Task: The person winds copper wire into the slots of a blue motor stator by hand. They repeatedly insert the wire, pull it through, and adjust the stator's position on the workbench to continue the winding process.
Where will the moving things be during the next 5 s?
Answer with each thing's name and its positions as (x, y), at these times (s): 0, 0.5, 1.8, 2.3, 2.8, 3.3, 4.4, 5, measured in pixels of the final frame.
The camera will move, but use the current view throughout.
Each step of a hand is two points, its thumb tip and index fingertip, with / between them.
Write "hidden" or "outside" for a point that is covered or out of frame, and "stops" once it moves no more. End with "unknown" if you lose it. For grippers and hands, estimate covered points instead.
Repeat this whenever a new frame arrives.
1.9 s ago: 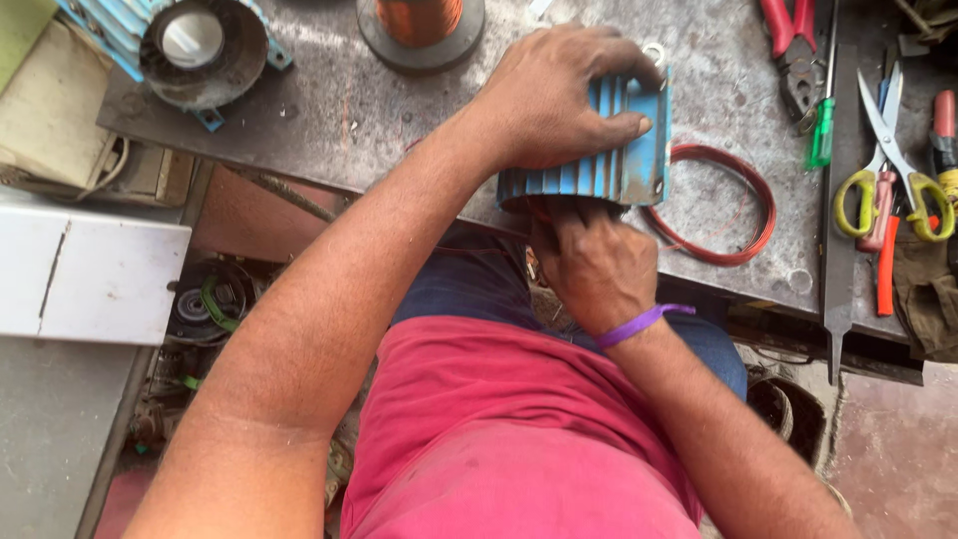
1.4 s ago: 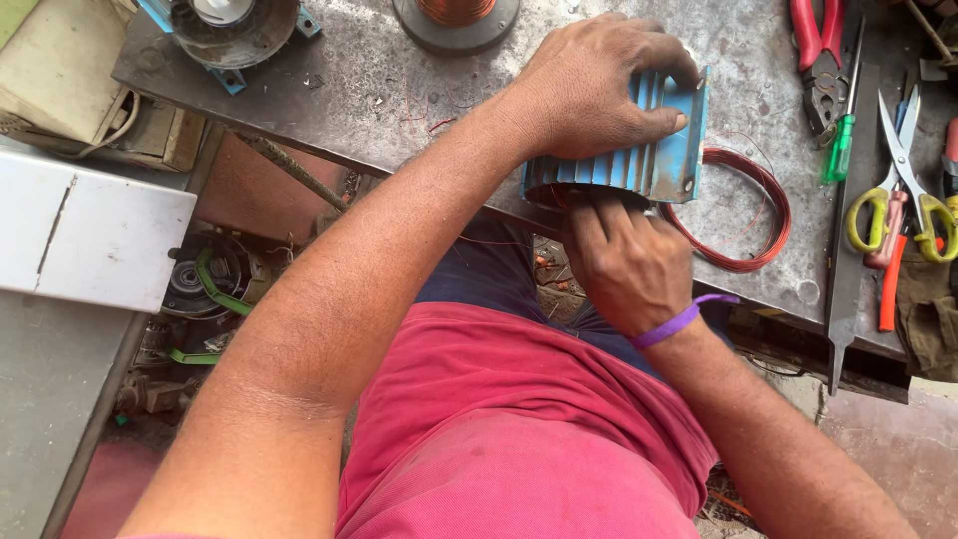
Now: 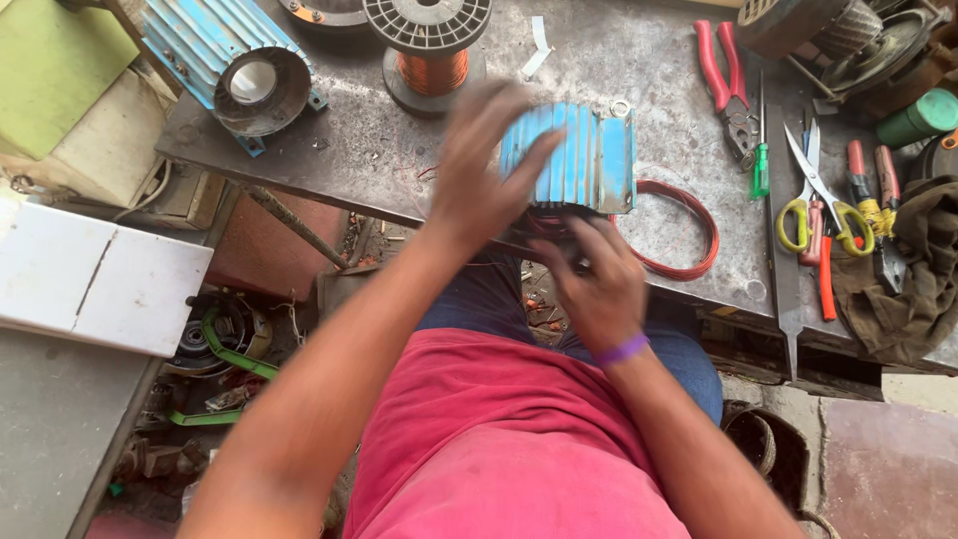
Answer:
left hand: (557, 154)/(541, 125) (521, 228)/(530, 208) (526, 227)/(537, 205) (513, 227)/(510, 199) (512, 203)/(493, 136) (517, 200)/(493, 133) (528, 203)/(489, 143) (512, 209)/(480, 127)
right hand: (542, 245)/(559, 221) (566, 239)/(560, 210) (574, 233)/(574, 217) (586, 229)/(611, 216) (564, 198)/(587, 193) (549, 206)/(593, 185) (542, 203)/(586, 199) (585, 206)/(612, 181)

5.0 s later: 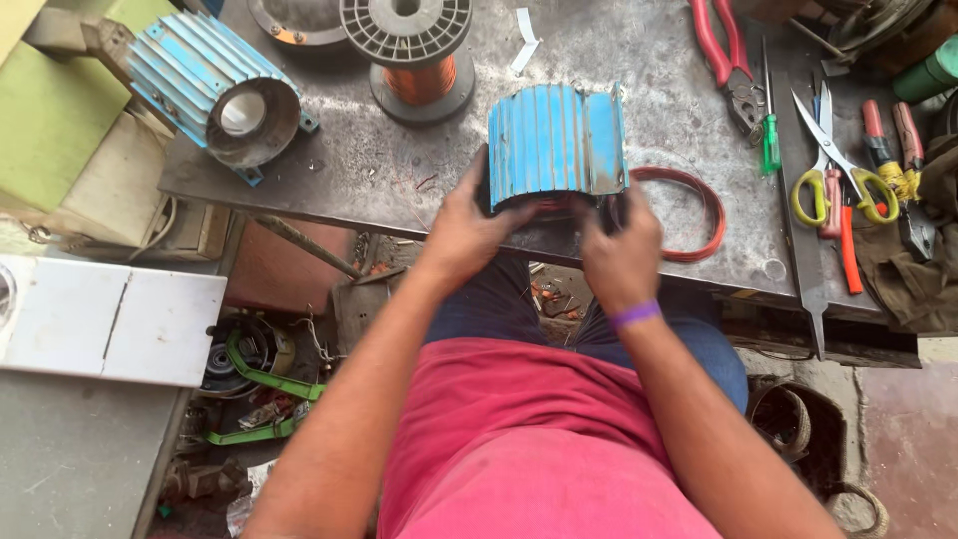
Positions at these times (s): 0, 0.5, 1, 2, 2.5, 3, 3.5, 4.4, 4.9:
blue finned motor stator with copper windings: (555, 147) (566, 166) (574, 168) (576, 160) (574, 159) (577, 155) stops
left hand: (513, 212)/(472, 133) (540, 222)/(493, 164) (619, 292)/(600, 230) (550, 242)/(553, 216) (553, 233)/(556, 207) (525, 226)/(537, 222) (542, 208)/(505, 142) (556, 213)/(531, 152) (540, 199)/(522, 156)
right hand: (587, 202)/(612, 173) (633, 155)/(604, 149) (593, 113)/(596, 87) (573, 248)/(576, 204) (568, 234)/(578, 191) (591, 229)/(585, 196) (605, 217)/(640, 171) (570, 217)/(628, 163) (601, 206)/(625, 172)

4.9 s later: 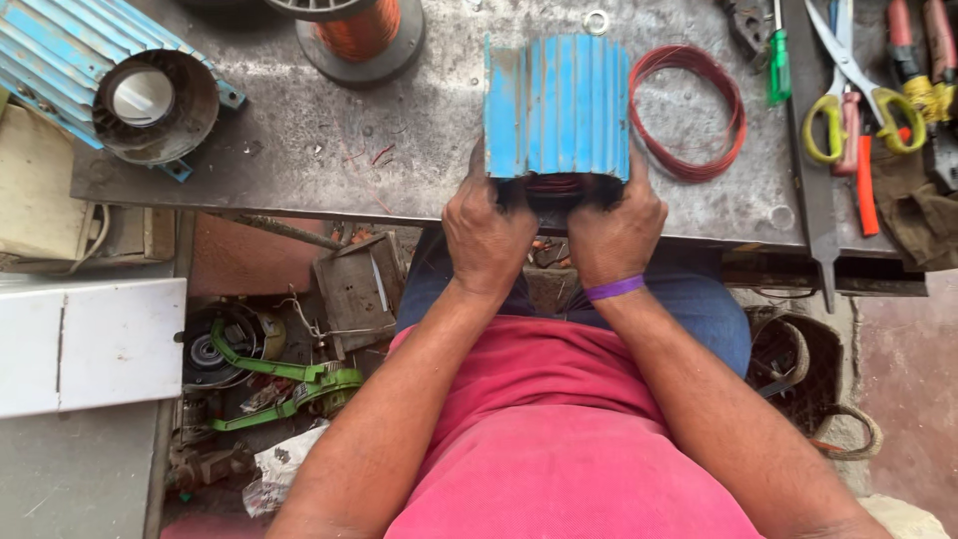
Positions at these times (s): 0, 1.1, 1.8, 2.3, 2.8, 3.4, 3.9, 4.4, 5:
blue finned motor stator with copper windings: (557, 112) (553, 103) (554, 106) (563, 110) (568, 124) (521, 151) (528, 149) (514, 162) (516, 157)
left hand: (516, 171)/(488, 124) (532, 167)/(497, 138) (517, 165)/(500, 136) (515, 194)/(477, 122) (517, 66)/(472, 40) (603, 92)/(606, 55) (654, 93)/(594, 81) (652, 108)/(588, 98) (647, 100)/(593, 96)
right hand: (586, 173)/(612, 130) (545, 170)/(617, 127) (579, 168)/(611, 141) (609, 192)/(628, 134) (594, 278)/(573, 259) (712, 302)/(691, 274) (590, 176)/(622, 105) (553, 184)/(577, 130) (566, 156)/(571, 134)

